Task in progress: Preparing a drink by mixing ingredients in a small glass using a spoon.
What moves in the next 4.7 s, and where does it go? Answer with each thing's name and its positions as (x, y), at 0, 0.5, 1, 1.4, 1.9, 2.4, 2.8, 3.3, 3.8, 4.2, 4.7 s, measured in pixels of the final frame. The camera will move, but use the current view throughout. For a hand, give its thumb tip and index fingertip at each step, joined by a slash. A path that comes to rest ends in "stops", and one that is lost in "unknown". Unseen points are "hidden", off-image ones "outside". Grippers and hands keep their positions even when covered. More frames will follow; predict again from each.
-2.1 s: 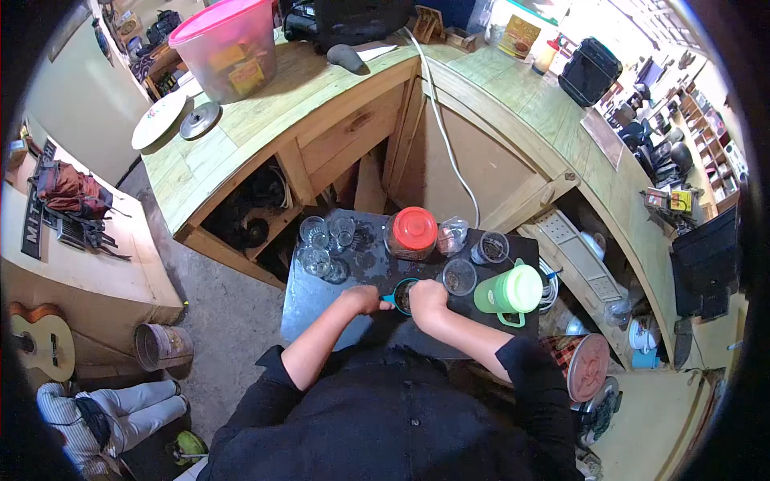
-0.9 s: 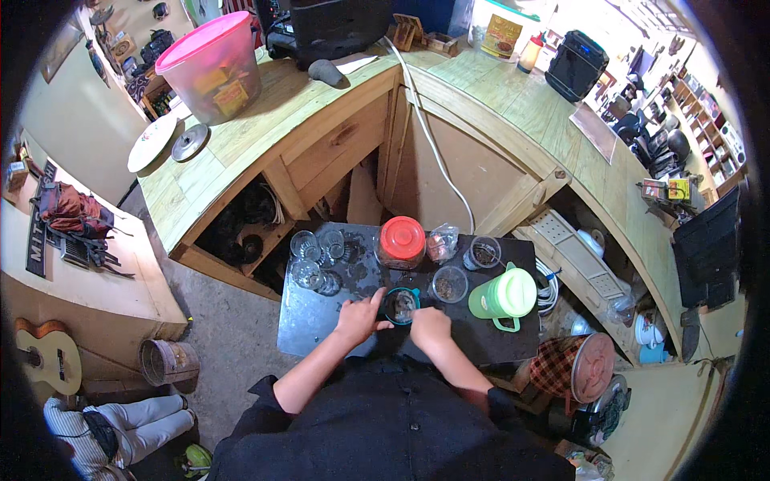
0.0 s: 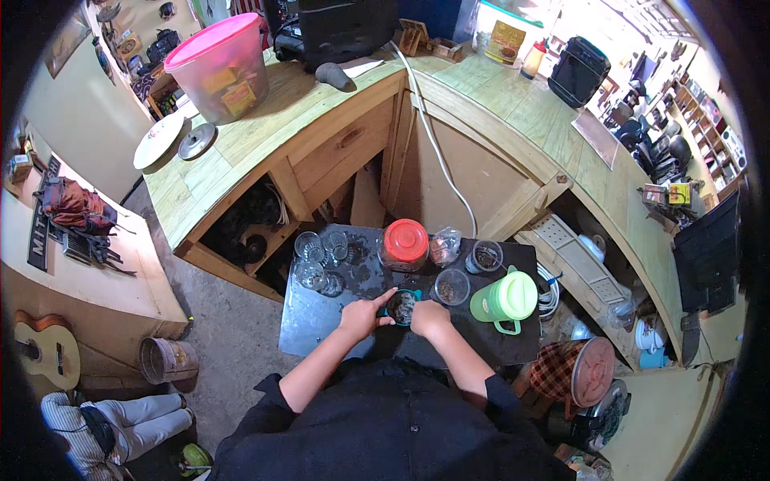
right hand: (418, 319)/(421, 315) (422, 314)/(423, 311) (424, 295)/(423, 291) (416, 302)/(415, 298) (421, 311)/(422, 316) (423, 317)/(418, 316) (420, 314)/(420, 312) (419, 314)/(420, 314) (409, 314)/(412, 311) (426, 317)/(419, 313) (431, 316)/(419, 307)

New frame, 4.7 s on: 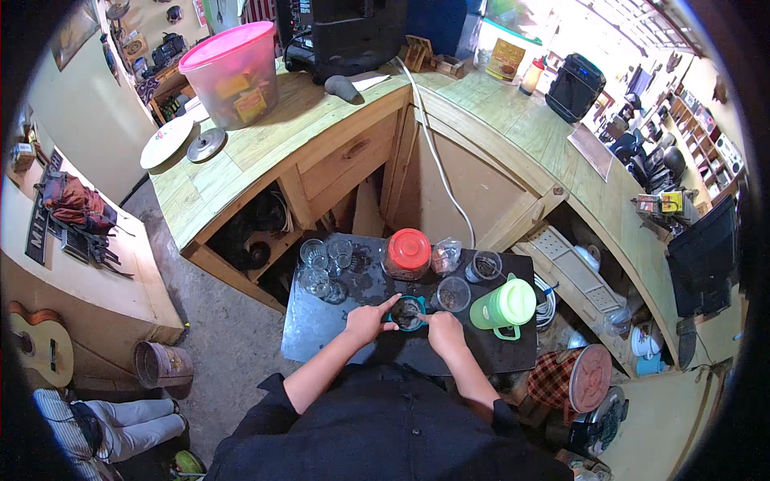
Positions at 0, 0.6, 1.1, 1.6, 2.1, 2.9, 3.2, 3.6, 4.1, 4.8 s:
right hand: (433, 323)/(421, 314) (426, 310)/(423, 308) (430, 310)/(429, 310) (429, 323)/(430, 328) (431, 324)/(428, 324) (427, 316)/(427, 322) (423, 325)/(422, 325) (423, 328)/(422, 326) (419, 332)/(418, 329) (422, 327)/(411, 324)

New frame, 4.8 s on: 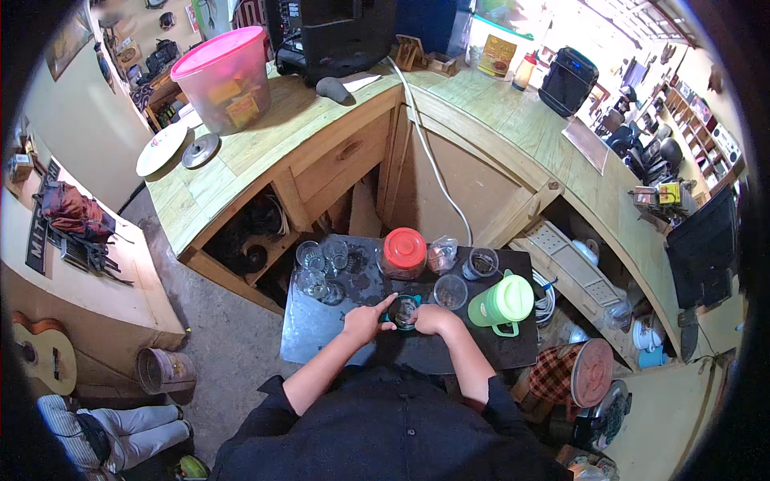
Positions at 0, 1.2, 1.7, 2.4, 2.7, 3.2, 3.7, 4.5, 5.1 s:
right hand: (421, 327)/(410, 324) (419, 308)/(421, 309) (413, 317)/(415, 318) (420, 321)/(414, 317) (419, 319)/(417, 317) (422, 325)/(420, 324) (418, 318)/(418, 313) (424, 317)/(426, 310) (424, 320)/(415, 317)

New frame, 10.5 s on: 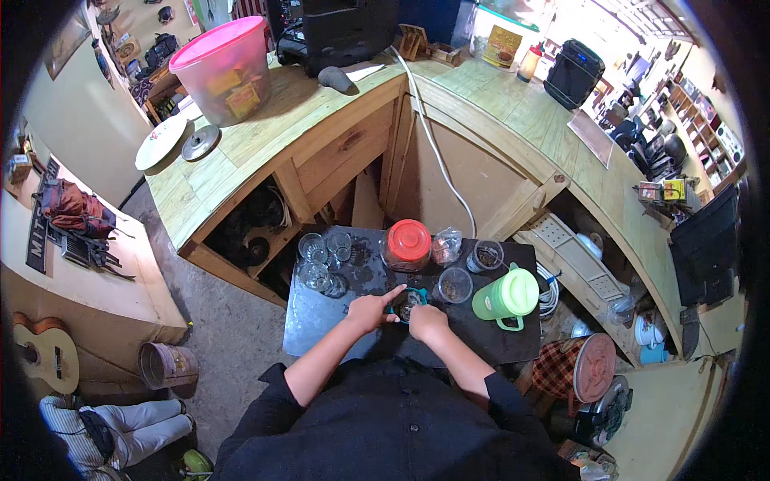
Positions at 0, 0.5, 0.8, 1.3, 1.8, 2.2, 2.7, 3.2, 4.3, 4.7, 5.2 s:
left hand: (397, 320)/(404, 284) (398, 320)/(405, 284) (398, 321)/(404, 284) (395, 321)/(401, 284) (397, 320)/(404, 284) (398, 320)/(405, 283) (398, 320)/(406, 283) (398, 320)/(406, 284) (400, 318)/(407, 281) (399, 318)/(405, 282) (401, 317)/(388, 301)
right hand: (418, 321)/(419, 318) (420, 313)/(418, 313) (419, 318)/(419, 314) (430, 317)/(409, 318) (428, 308)/(411, 308) (427, 316)/(429, 314) (423, 309)/(428, 307) (425, 314)/(426, 307) (424, 312)/(420, 317) (427, 307)/(425, 304) (433, 307)/(424, 304)

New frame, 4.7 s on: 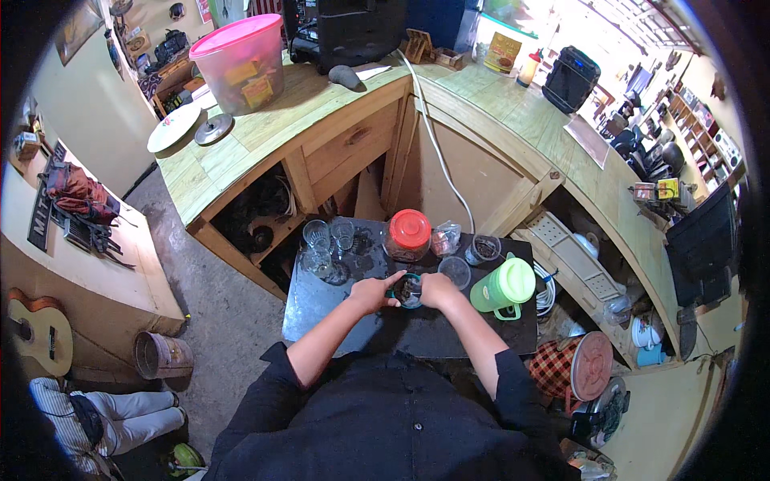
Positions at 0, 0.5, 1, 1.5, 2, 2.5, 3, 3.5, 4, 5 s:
left hand: (398, 306)/(404, 270) (400, 303)/(387, 288) (407, 295)/(393, 282) (406, 300)/(389, 291) (404, 303)/(389, 295) (401, 306)/(388, 295) (399, 309)/(389, 295) (399, 310)/(383, 301) stops
right hand: (425, 295)/(423, 293) (431, 295)/(422, 293) (428, 291)/(430, 288) (428, 299)/(425, 296) (428, 299)/(420, 297) (421, 305)/(410, 299) (421, 305)/(410, 305) (428, 301)/(416, 299) (424, 306)/(413, 301) (426, 313)/(413, 310)

